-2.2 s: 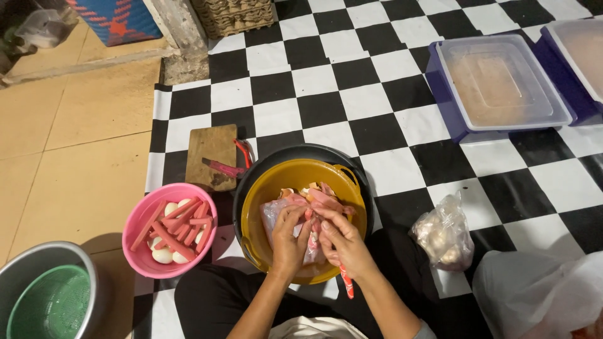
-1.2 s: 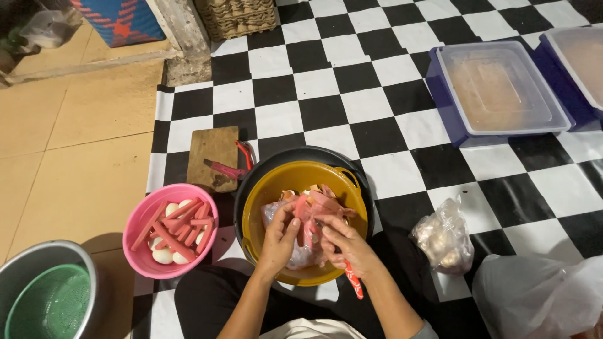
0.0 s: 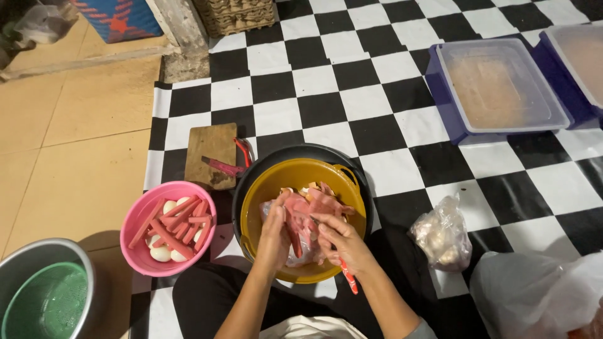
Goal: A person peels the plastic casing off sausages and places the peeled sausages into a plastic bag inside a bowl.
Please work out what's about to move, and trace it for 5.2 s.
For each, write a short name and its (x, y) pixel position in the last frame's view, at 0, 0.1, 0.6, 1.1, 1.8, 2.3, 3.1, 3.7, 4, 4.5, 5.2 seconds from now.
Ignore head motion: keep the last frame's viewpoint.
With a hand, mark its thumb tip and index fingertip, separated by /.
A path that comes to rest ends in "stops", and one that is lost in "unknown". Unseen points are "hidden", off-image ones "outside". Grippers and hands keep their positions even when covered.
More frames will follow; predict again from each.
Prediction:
knife with red and white handle: (343, 264) (341, 269) (372, 247) (335, 264) (363, 247) (356, 253) stops
pink sausage: (293, 232) (291, 233) (223, 197) (287, 216) (170, 215) (182, 209) stops
clear plastic sausage bag: (291, 241) (291, 241) (291, 241) (291, 241) (291, 241) (283, 235) (288, 229) (292, 233) (292, 233) (291, 236) (283, 234)
left hand: (283, 209)/(289, 196) (283, 208)/(293, 202) (195, 196)/(198, 190) (279, 211)/(277, 207) (162, 209)/(155, 210) (265, 220)/(267, 214) (291, 220)/(293, 222) (305, 230)/(300, 228) (305, 232)/(304, 229) (302, 236)/(300, 238) (300, 238)/(296, 237)
right hand: (323, 227)/(315, 216) (319, 229)/(311, 217) (361, 206)/(355, 196) (313, 230)/(308, 211) (351, 209)/(346, 201) (344, 214)/(339, 213) (340, 215)/(339, 217) stops

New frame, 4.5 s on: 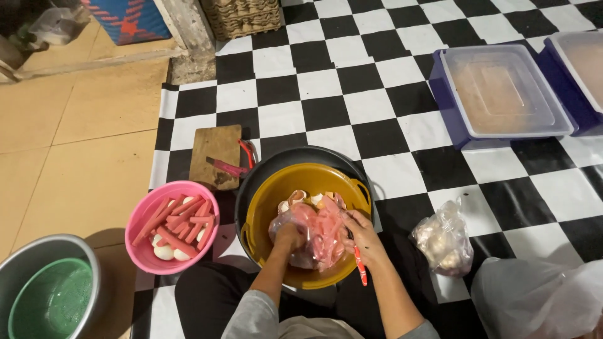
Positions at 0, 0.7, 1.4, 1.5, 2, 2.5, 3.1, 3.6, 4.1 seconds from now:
knife with red and white handle: (357, 252) (358, 252) (358, 252) (359, 253) (357, 252) (360, 255) (363, 258) (347, 264) (344, 268)
pink sausage: hidden hidden hidden hidden (268, 212) (301, 212) (282, 232) (311, 217) (309, 220)
clear plastic sausage bag: (293, 234) (286, 232) (285, 230) (286, 232) (284, 237) (278, 228) stops
left hand: (304, 236)/(301, 238) (302, 238)/(297, 237) (290, 236)/(292, 235) (285, 237)/(282, 229) (284, 217)/(275, 211) (306, 215)/(305, 203) (310, 226)/(308, 214) (315, 221)/(316, 209) (315, 225)/(313, 211)
right hand: (343, 213)/(342, 218) (344, 214)/(342, 218) (344, 214)/(342, 217) (344, 214)/(342, 217) (342, 215)/(339, 218) (331, 224)/(324, 204) (321, 231)/(316, 216) (331, 220)/(324, 206) (323, 227)/(314, 212)

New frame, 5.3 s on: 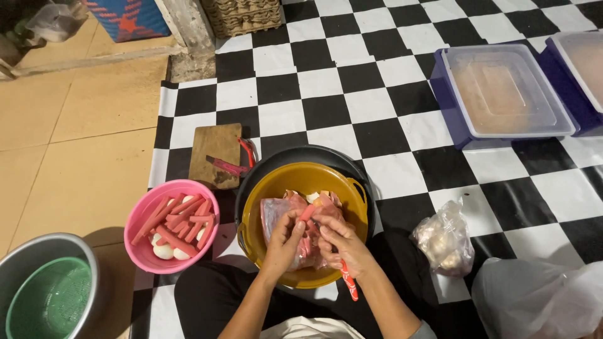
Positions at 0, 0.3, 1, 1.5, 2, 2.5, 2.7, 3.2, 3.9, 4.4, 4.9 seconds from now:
knife with red and white handle: (343, 265) (348, 260) (347, 264) (341, 267) (331, 254) (345, 242) (347, 243) (347, 241) (347, 241) (344, 246) (340, 244)
pink sausage: (305, 218) (304, 221) (311, 230) (301, 225) (302, 227) (207, 205) (144, 210) (154, 218) stops
clear plastic sausage bag: (277, 221) (277, 221) (277, 221) (277, 221) (277, 221) (277, 221) (277, 221) (273, 234) (284, 229) stops
left hand: (301, 225)/(305, 212) (302, 226)/(303, 214) (313, 236)/(315, 221) (302, 222)/(304, 210) (298, 227)/(299, 213) (165, 209)/(161, 207) (130, 217)/(120, 213) (262, 231)/(260, 212) (286, 232)/(286, 224) (298, 224)/(293, 225) (302, 226)/(297, 222)
right hand: (325, 228)/(317, 217) (333, 228)/(322, 209) (327, 232)/(318, 222) (324, 230)/(315, 217) (315, 221)/(316, 224) (334, 211)/(334, 214) (337, 208)/(337, 214) (333, 212)/(339, 214) (334, 215)/(334, 210) (330, 216)/(331, 211) (328, 217)/(327, 211)

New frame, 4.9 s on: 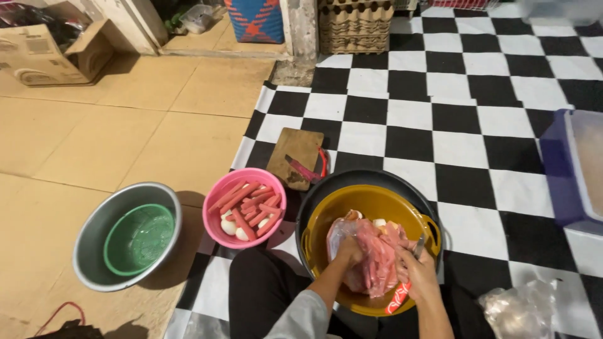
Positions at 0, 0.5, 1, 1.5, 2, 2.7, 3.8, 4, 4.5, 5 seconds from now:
knife with red and white handle: (406, 282) (415, 286) (428, 296) (444, 308) (430, 308) (411, 307) (413, 305) (423, 305) (422, 307) (410, 307)
pink sausage: hidden hidden (367, 229) (358, 251) (390, 249) (389, 247) (381, 241) (385, 247) (389, 254) (377, 246)
clear plastic sausage bag: (346, 248) (349, 250) (376, 261) stops
left hand: (363, 249)/(359, 244) (351, 248)/(354, 244) (371, 236)/(375, 223) (384, 252)/(389, 236) (386, 253)/(391, 243) (389, 253)/(390, 237) (377, 249)/(384, 236) (380, 252)/(385, 241) (383, 259)/(391, 249) (380, 247)/(382, 234)
right hand: (400, 250)/(400, 244) (431, 240)/(411, 241) (397, 261)/(395, 240) (400, 270)/(398, 246) (424, 254)/(420, 238) (406, 256)/(395, 237) (400, 259)/(390, 241) (410, 261)/(398, 239) (406, 265)/(397, 245) (395, 262)/(387, 244)

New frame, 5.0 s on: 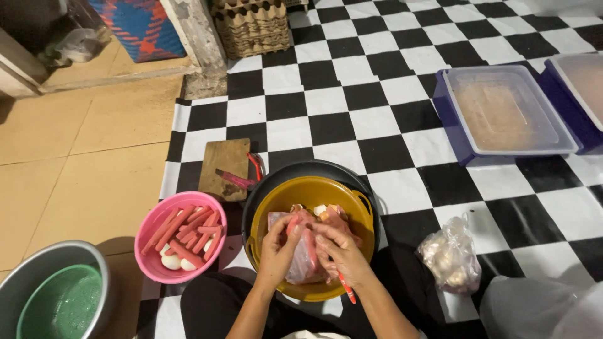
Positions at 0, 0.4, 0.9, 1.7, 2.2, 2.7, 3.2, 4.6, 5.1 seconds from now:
knife with red and white handle: (340, 276) (333, 276) (325, 276) (352, 258) (353, 261) (352, 259) (353, 262) hidden (367, 266)
pink sausage: (299, 232) (256, 218) (268, 227) (175, 222) (194, 214) stops
clear plastic sausage bag: (295, 252) (295, 252) (295, 252) (295, 252) (292, 243) (298, 236) (296, 239) (304, 258) (304, 258)
left hand: (299, 231)/(300, 218) (238, 212)/(245, 212) (252, 217)/(254, 216) (201, 226)/(184, 213) (297, 237)/(296, 234) (316, 241)/(310, 239) (317, 235)/(305, 227) (288, 210)/(292, 201) (314, 228)/(313, 216)
right hand: (318, 240)/(309, 226) (331, 226)/(326, 211) (306, 236)/(301, 221) (342, 220)/(338, 213) (341, 221)/(334, 217) (342, 219)/(335, 220) (344, 222)/(338, 224) (328, 228)/(322, 214) (323, 237)/(317, 219)

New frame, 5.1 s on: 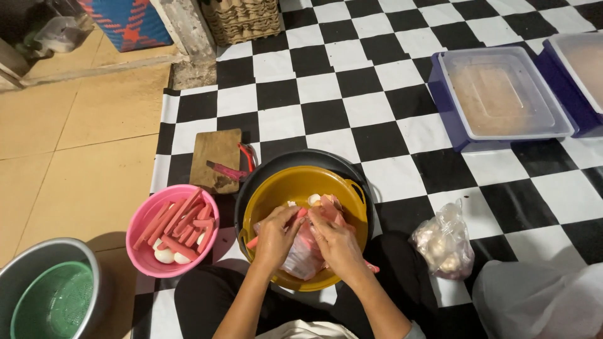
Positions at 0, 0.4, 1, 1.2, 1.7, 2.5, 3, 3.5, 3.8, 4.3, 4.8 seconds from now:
knife with red and white handle: (358, 259) (363, 256) (331, 265) (332, 265) (329, 269) (334, 262) (337, 262) stops
pink sausage: (277, 229) (278, 234) (297, 217) (297, 218) (294, 220) (294, 215) (296, 218) (295, 218) (293, 217) (298, 224) (300, 224)
left hand: (305, 222)/(303, 210) (307, 230)/(308, 220) (303, 224)/(301, 210) (303, 224)/(300, 210) (300, 229)/(294, 213) (289, 226)/(295, 208) (291, 227)/(298, 207) (289, 225)/(296, 212) (287, 224)/(296, 211) (290, 230)/(300, 217) (294, 235)/(299, 217)

